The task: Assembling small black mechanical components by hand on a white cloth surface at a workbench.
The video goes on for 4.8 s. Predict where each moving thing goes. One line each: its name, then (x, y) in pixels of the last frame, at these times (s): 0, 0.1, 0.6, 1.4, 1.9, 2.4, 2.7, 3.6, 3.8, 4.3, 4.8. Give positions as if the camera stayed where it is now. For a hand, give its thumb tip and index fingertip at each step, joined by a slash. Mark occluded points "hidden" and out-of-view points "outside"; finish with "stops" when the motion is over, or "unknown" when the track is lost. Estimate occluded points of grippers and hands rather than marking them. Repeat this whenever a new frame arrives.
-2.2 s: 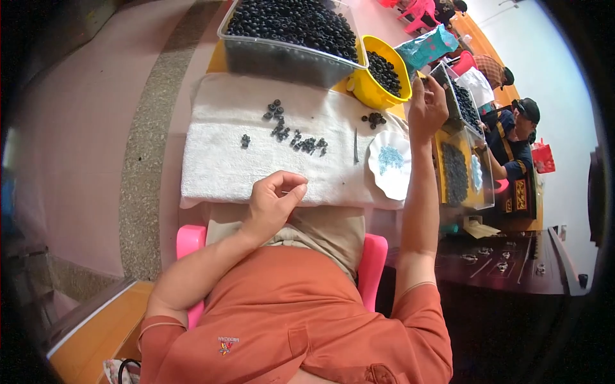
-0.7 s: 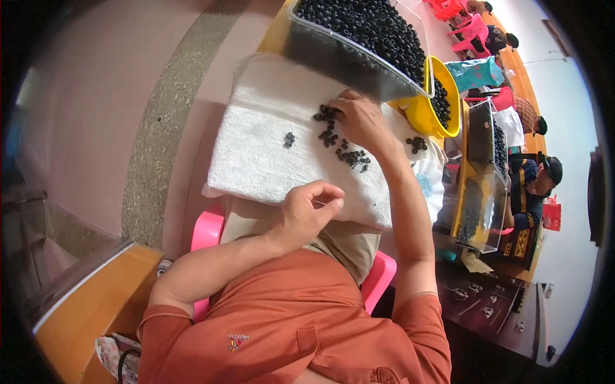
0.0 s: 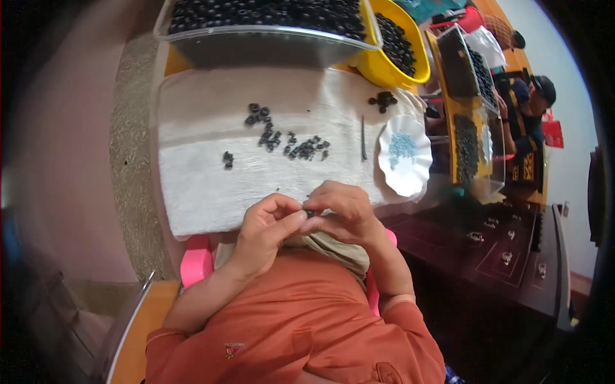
black plastic ring: (309, 213) (310, 218) (315, 224) (322, 232) (321, 230) (320, 231) (320, 229) (318, 223) (320, 222) (341, 223) (350, 232)
tiny light blue part: hidden hidden hidden hidden hidden hidden hidden (411, 157) (409, 162) (371, 203) (347, 216)
left hand: (301, 216)/(300, 206) (300, 218)/(298, 211) (308, 230)/(306, 216) (310, 223)/(309, 215) (309, 224)/(308, 212) (311, 223)/(309, 212) (310, 221)/(308, 211) (309, 215)/(311, 206) (311, 215)/(313, 207) (332, 213)/(334, 206) (340, 223)/(343, 218)
right hand: (305, 228)/(309, 205) (303, 235)/(310, 211) (312, 248)/(311, 230) (412, 160)/(412, 152) (407, 157)/(404, 153) (404, 166)/(404, 161) (404, 168)/(403, 164) (411, 162)/(408, 158) (411, 167)/(407, 161) (374, 208)/(374, 203) (349, 226)/(351, 221)

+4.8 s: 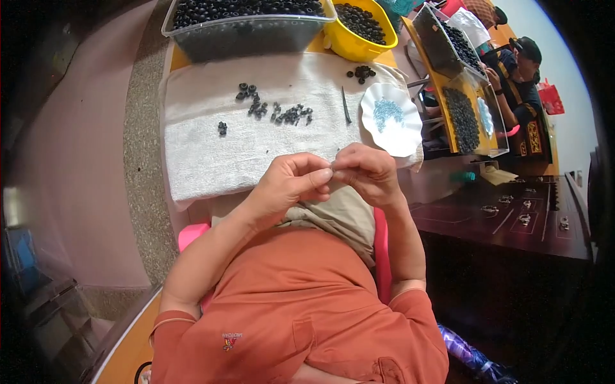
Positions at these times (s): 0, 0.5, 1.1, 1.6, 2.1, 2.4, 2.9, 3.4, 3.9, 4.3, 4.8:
left hand: (325, 172)/(330, 170) (323, 171)/(326, 173) (321, 167)/(324, 168) (321, 166)/(323, 166) (318, 166)/(321, 167) (318, 168)/(324, 171) (321, 168)/(324, 170) (312, 159)/(313, 160) (306, 154)/(307, 150) stops
right hand: (336, 177)/(336, 169) (331, 176)/(331, 167) (330, 172)/(328, 168) (352, 157)/(351, 151) (390, 138)/(391, 129) (331, 180)/(326, 168) (332, 176)/(331, 172) (319, 171)/(319, 158) (318, 122)/(315, 113) (288, 121)/(281, 107) (291, 122)/(286, 112)

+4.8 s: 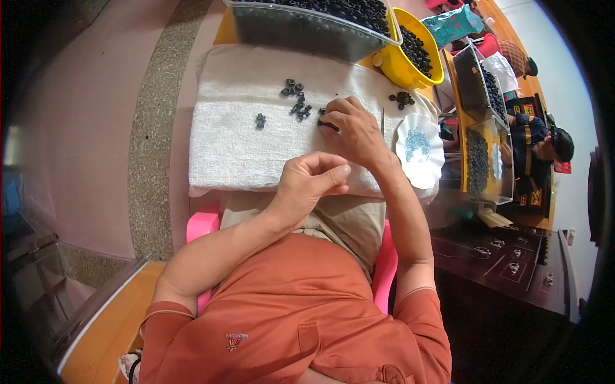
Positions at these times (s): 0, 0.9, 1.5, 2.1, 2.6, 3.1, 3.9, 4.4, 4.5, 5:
small black insert: hidden hidden hidden hidden hidden (352, 129) (354, 144) (352, 147) (351, 148) (348, 157)
right hand: (329, 131)/(326, 120) (346, 135)/(342, 124) (333, 130)/(327, 119) (339, 132)/(334, 122) (345, 128)/(342, 117) (356, 138)/(353, 132) (361, 146)/(353, 142) (360, 148)/(360, 144) (357, 151)/(358, 147) (351, 162)/(356, 156)

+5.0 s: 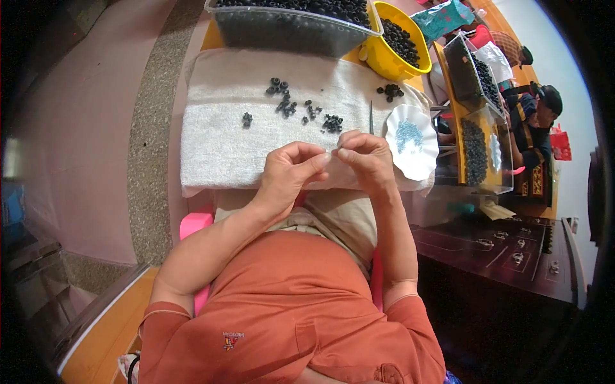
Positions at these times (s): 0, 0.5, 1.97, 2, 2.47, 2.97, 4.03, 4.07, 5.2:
right hand: (339, 156)/(344, 150) (332, 156)/(335, 152) (334, 166)/(336, 160) (334, 166)/(335, 159) (336, 168)/(335, 156) (338, 168)/(339, 156) (331, 168)/(336, 150) (329, 168)/(336, 149) (327, 163)/(334, 147)

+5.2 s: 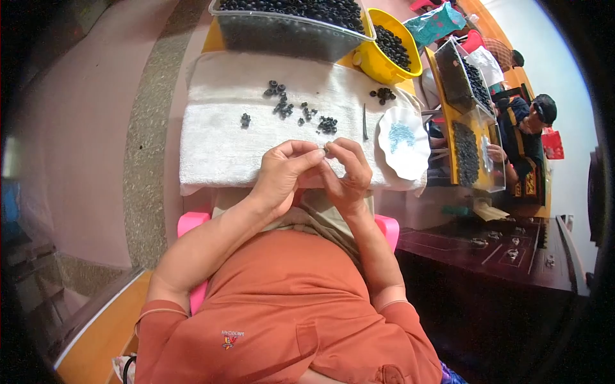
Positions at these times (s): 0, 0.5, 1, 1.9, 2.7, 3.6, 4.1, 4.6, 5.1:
black plastic ring: (328, 150) (324, 153) (330, 162) (398, 124) hidden hidden hidden hidden hidden
black plastic ring: (282, 87) (282, 87) (282, 87) (282, 87) (282, 87) (282, 87) (298, 94) (315, 130) (321, 136)
left hand: (317, 152)/(316, 149) (318, 157)/(318, 154) (322, 165)/(323, 160) (491, 278)/(473, 318) (363, 195)/(374, 175) (344, 173)/(349, 164) (311, 136)/(310, 125) (307, 128)/(310, 128) (311, 136)/(311, 133)
right hand: (322, 162)/(329, 146) (323, 165)/(330, 148) (327, 171)/(333, 155) (386, 129)/(395, 116) (380, 66)/(382, 62) (293, 94)/(284, 83) (304, 101)/(301, 91) (318, 139)/(316, 124) (319, 150)/(317, 134)

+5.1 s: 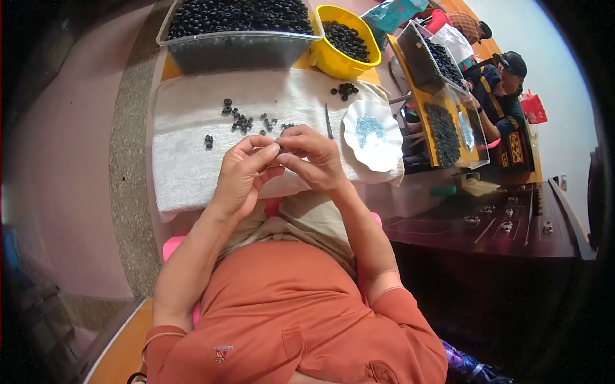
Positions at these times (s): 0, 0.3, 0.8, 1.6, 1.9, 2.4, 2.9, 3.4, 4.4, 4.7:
black plastic ring: (280, 146) (284, 153) (289, 157) (296, 163) (300, 167) (301, 168) (301, 169) (304, 172) (313, 178) (313, 178)
tiny light blue part: hidden hidden hidden hidden hidden hidden (376, 144) (355, 154) (314, 176) (313, 176)
left hand: (272, 147)/(272, 143) (280, 152)/(280, 149) (282, 156)/(281, 151) (292, 164)/(290, 159) (296, 168)/(293, 164) unknown
right hand: (283, 159)/(279, 143) (284, 164)/(284, 148) (288, 166)/(289, 151) (364, 151)/(361, 145) (383, 147)/(379, 143) (379, 148)/(376, 146) (378, 147)/(378, 142) (355, 159)/(355, 153) (318, 182)/(318, 178) (317, 184)/(317, 180)

